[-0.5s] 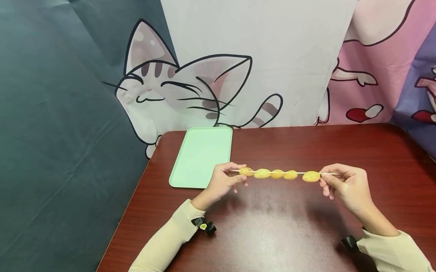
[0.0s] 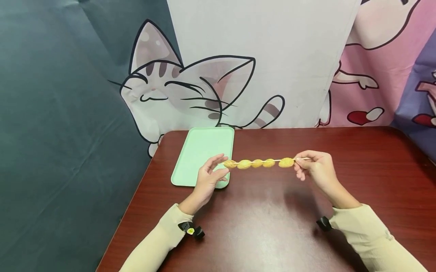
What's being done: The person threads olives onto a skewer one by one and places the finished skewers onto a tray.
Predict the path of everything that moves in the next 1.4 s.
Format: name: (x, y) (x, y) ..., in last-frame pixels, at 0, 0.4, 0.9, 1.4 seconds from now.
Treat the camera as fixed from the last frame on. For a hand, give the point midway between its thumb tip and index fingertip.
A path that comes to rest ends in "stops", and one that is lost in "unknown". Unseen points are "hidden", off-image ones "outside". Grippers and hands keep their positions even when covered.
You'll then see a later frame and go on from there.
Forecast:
skewer of five yellow olives: (258, 163) (249, 158) (235, 151) (219, 153)
left hand: (225, 163) (207, 161) (213, 163) (218, 164)
right hand: (295, 161) (278, 154) (260, 149) (241, 158)

